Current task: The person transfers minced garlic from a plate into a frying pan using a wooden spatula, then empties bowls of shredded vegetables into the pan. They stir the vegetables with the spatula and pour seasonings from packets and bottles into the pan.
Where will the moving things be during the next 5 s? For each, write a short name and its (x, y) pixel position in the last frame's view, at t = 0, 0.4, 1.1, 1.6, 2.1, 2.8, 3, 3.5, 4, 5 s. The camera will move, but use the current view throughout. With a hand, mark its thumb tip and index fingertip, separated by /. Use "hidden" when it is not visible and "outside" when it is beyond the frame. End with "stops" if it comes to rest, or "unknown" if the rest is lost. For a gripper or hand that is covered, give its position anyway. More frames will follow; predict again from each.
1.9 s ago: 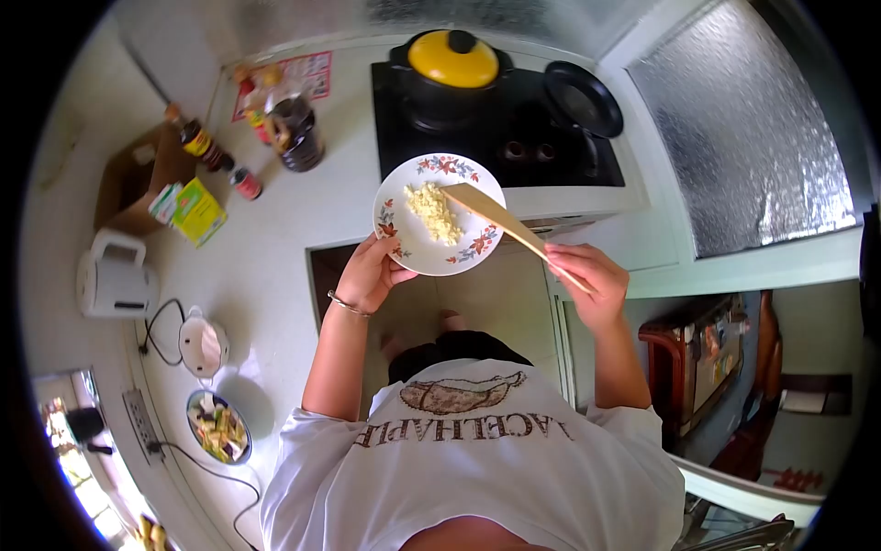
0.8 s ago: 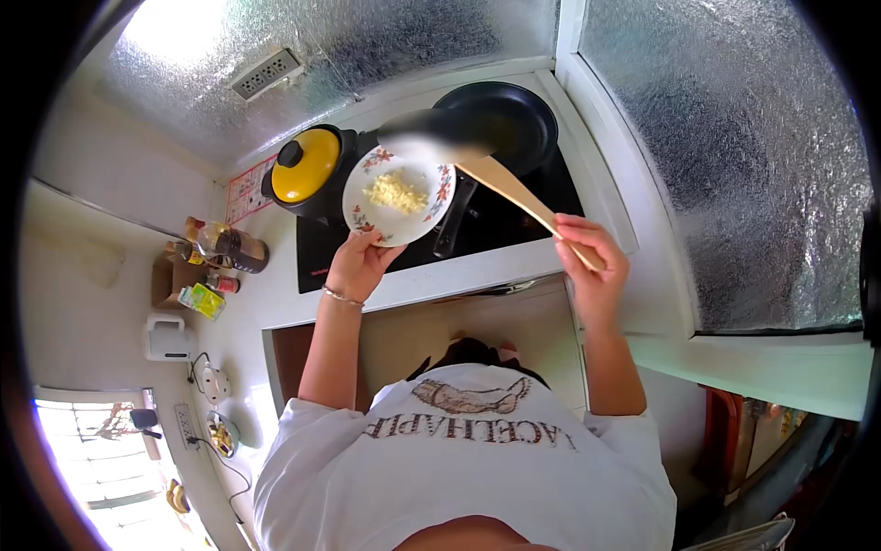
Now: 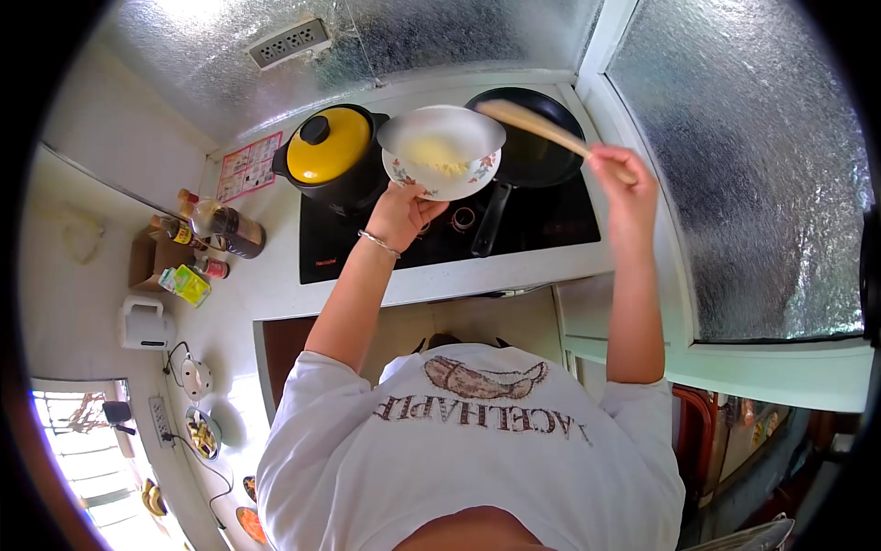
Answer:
white floral plate: (440, 153) (451, 137) (460, 136) (444, 169) (487, 159) (514, 157) (516, 152) (509, 143) (509, 149) (486, 144)
wooden spatula: (548, 132) (535, 149) (535, 115) (587, 134) (585, 146) (554, 132) (549, 130) (558, 105) (549, 102) (571, 110)
minced garlic: (436, 156) (455, 140) (469, 148) (429, 176) (465, 171) (502, 165) (508, 152) (512, 131) (524, 133) (524, 133)
left hand: (425, 191)/(429, 173) (430, 163)/(436, 152) (431, 149)/(444, 148) (397, 192)/(412, 188) (443, 167)/(462, 170) (476, 151)/(490, 152) (481, 146)/(493, 149) (477, 134)/(490, 140) (474, 139)/(486, 143) (455, 141)/(467, 141)
right hand: (596, 160)/(598, 152) (570, 166)/(574, 160) (557, 116)/(560, 111) (632, 153)/(628, 139) (619, 160)/(614, 148) (575, 127)/(569, 123) (562, 133)/(560, 126) (569, 103)/(570, 99) (580, 91)/(575, 90) (598, 101)/(595, 103)

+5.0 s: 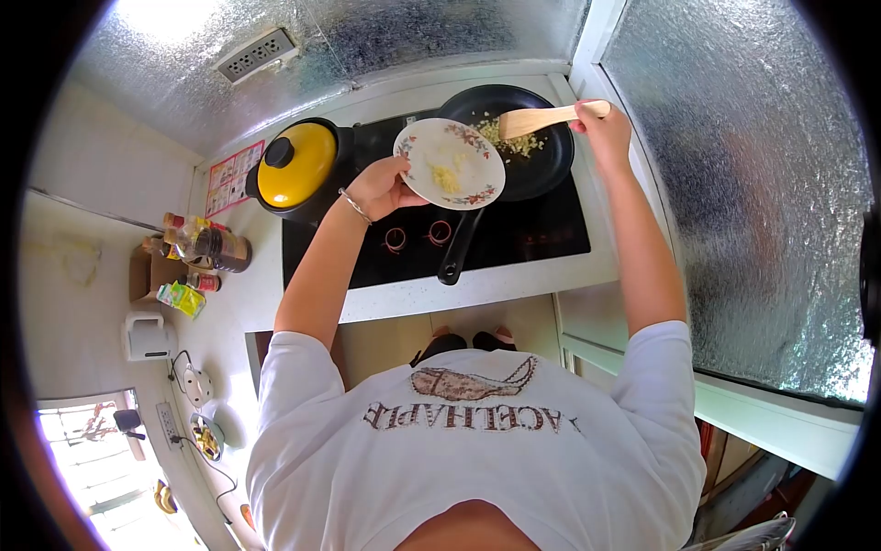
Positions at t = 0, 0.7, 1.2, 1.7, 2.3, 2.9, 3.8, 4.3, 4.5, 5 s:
white floral plate: (449, 164) (421, 163) (355, 211) (246, 348) (219, 352) (216, 340) stops
wooden spatula: (549, 117) (550, 120) (532, 157) (502, 186) (475, 186) (497, 186) (532, 205) (553, 171) (547, 162) (554, 134)
left hand: (414, 164)/(429, 160) (383, 191)/(398, 176) (349, 266)/(355, 243) (258, 374)/(255, 360) (230, 366)/(230, 358) (222, 356)/(230, 347) (291, 407)/(300, 404) (320, 465)/(325, 458) (316, 488)/(319, 480) (287, 530)/(289, 525)
right hand: (581, 106)/(578, 108) (572, 121)/(571, 114) (555, 173)/(548, 163) (531, 212)/(523, 202) (509, 225)/(521, 205) (541, 233)/(549, 217) (565, 243)/(566, 232) (579, 222)/(575, 209) (574, 205)/(570, 187) (559, 166)/(564, 146)

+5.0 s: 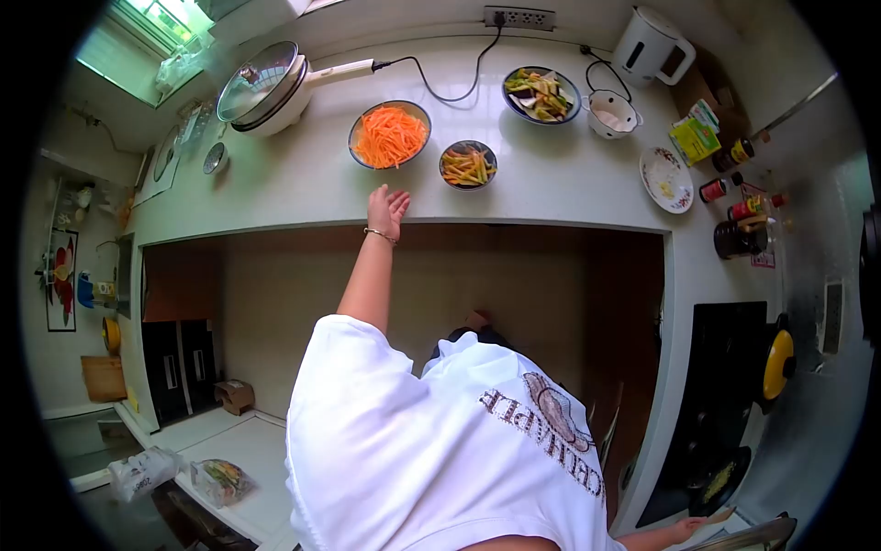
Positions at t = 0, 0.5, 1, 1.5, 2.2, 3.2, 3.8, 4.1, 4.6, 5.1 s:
wooden spatula: (717, 518) (723, 504) (714, 503) (713, 538) (729, 517) (712, 530) (715, 538) (705, 548) stops
pale green bowl with blue rim: (390, 135) (391, 134) (393, 112) (574, 294) (768, 455) (766, 458) (756, 477) (748, 488) (747, 505) (761, 503)
minced garlic: (717, 482) (717, 482) (717, 482) (717, 482) (717, 482) (725, 504) (720, 516) (720, 516) hidden hidden
shredded carrot and potato: (390, 136) (391, 135) (394, 114) (575, 297) (768, 470) (767, 474) (756, 493) (731, 513) (724, 524) (724, 524)
left hand: (388, 185)/(391, 185) (355, 145)/(383, 144) (345, 128)/(375, 124) (549, 290)/(564, 289) (776, 465)/(773, 460) (781, 457)/(771, 458) (770, 485)/(765, 472) (741, 510)/(762, 487) (732, 513)/(755, 510) (757, 518)/(777, 503)
right hand: (702, 521)/(708, 521) (704, 508)/(712, 506) (689, 517)/(693, 511) outside (717, 525)/(724, 522) (696, 542)/(704, 537) (695, 549)/(702, 548) outside outside (688, 550)/(696, 549)

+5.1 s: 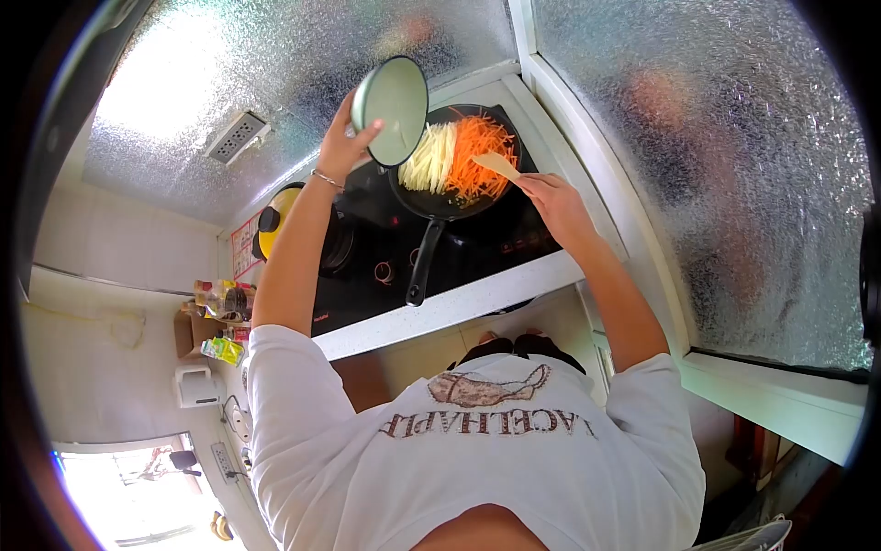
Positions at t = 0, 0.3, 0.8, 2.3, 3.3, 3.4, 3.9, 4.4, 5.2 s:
wooden spatula: (504, 168) (493, 136) (474, 156) (453, 159) (493, 168) (488, 163) (419, 150) (440, 158) (486, 160)
pale green bowl with blue rim: (391, 112) (347, 121) (317, 145) (328, 180) (337, 177) (333, 179) (318, 177) (322, 172) (332, 150)
shredded carrot and potato: (457, 158) (455, 162) (445, 176) (442, 177) (445, 169) (443, 169) (437, 172) (444, 173) (449, 178)
left hand: (388, 123)/(359, 89) (316, 121)/(324, 127) (273, 154)/(304, 156) (288, 197)/(321, 190) (294, 195)/(328, 186) (289, 197)/(323, 188) (275, 200)/(308, 187) (285, 192)/(311, 178) (301, 176)/(316, 163)
right hand: (535, 193)/(524, 179) (519, 154)/(511, 144) (496, 167)/(489, 162) (482, 157)/(475, 153) (512, 151)/(506, 150) (511, 153)/(505, 152) (438, 149)/(427, 148) (471, 160)/(457, 157) (519, 179)/(510, 169)

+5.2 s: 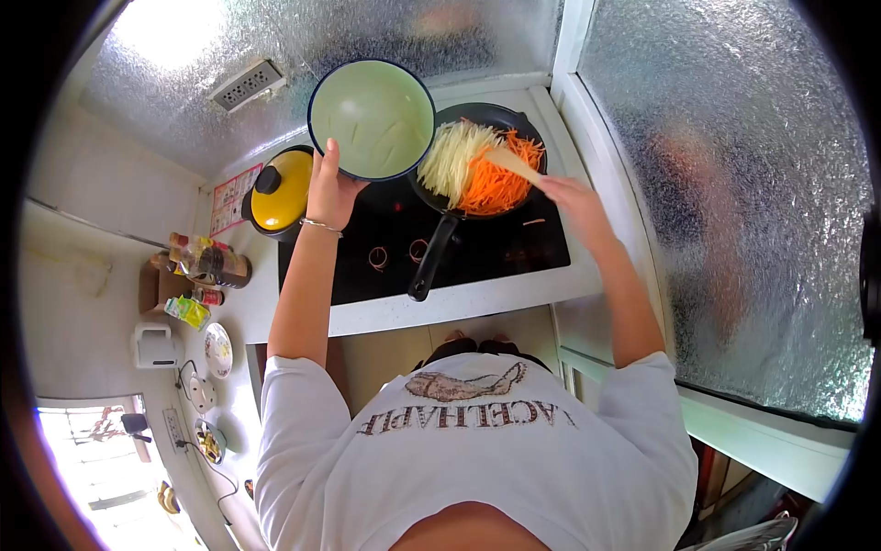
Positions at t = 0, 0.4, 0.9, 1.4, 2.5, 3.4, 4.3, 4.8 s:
wooden spatula: (520, 168) (495, 169) hidden hidden hidden (501, 176) stops
pale green bowl with blue rim: (372, 120) (378, 120) (414, 120) (421, 116) (403, 95) (268, 298) (272, 539) (267, 536)
left hand: (335, 140)/(348, 130) (337, 139)/(354, 128) (342, 123)/(391, 115) (353, 110)/(395, 110) (394, 129)/(361, 82) (246, 346)/(272, 305) (288, 545)/(284, 532) (281, 542)/(280, 529)
right hand: (552, 196)/(545, 184) (543, 214)/(522, 194) (418, 111)/(393, 93) (391, 142)/(384, 129) (438, 122)/(426, 113) (470, 137)/(473, 142) (285, 477)/(278, 473) (284, 471)/(281, 467)

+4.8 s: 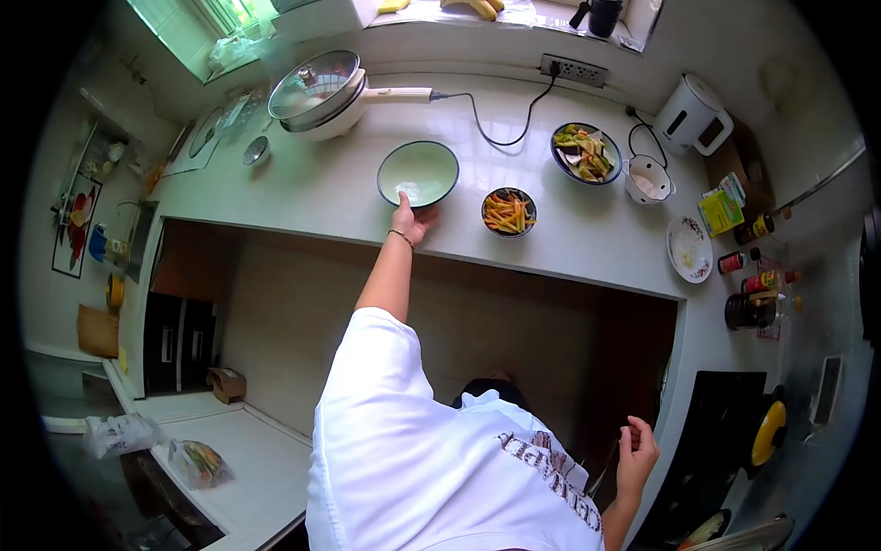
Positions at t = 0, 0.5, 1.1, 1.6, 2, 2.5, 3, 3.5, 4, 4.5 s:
shredded carrot and potato: (708, 529) (708, 529) (708, 529) (708, 529) (708, 529) (708, 529) (708, 529) (706, 546) stops
left hand: (401, 191)/(423, 194) (420, 244)/(441, 254) (577, 430)/(574, 429) (539, 447)/(533, 442) (545, 422)/(538, 414) (534, 402)/(528, 399) (545, 408)/(537, 404) (575, 412)/(568, 407) (557, 412)/(553, 407) (542, 402)/(541, 401)
right hand: (629, 429)/(633, 420) (667, 506)/(673, 506) outside outside outside outside outside outside outside outside

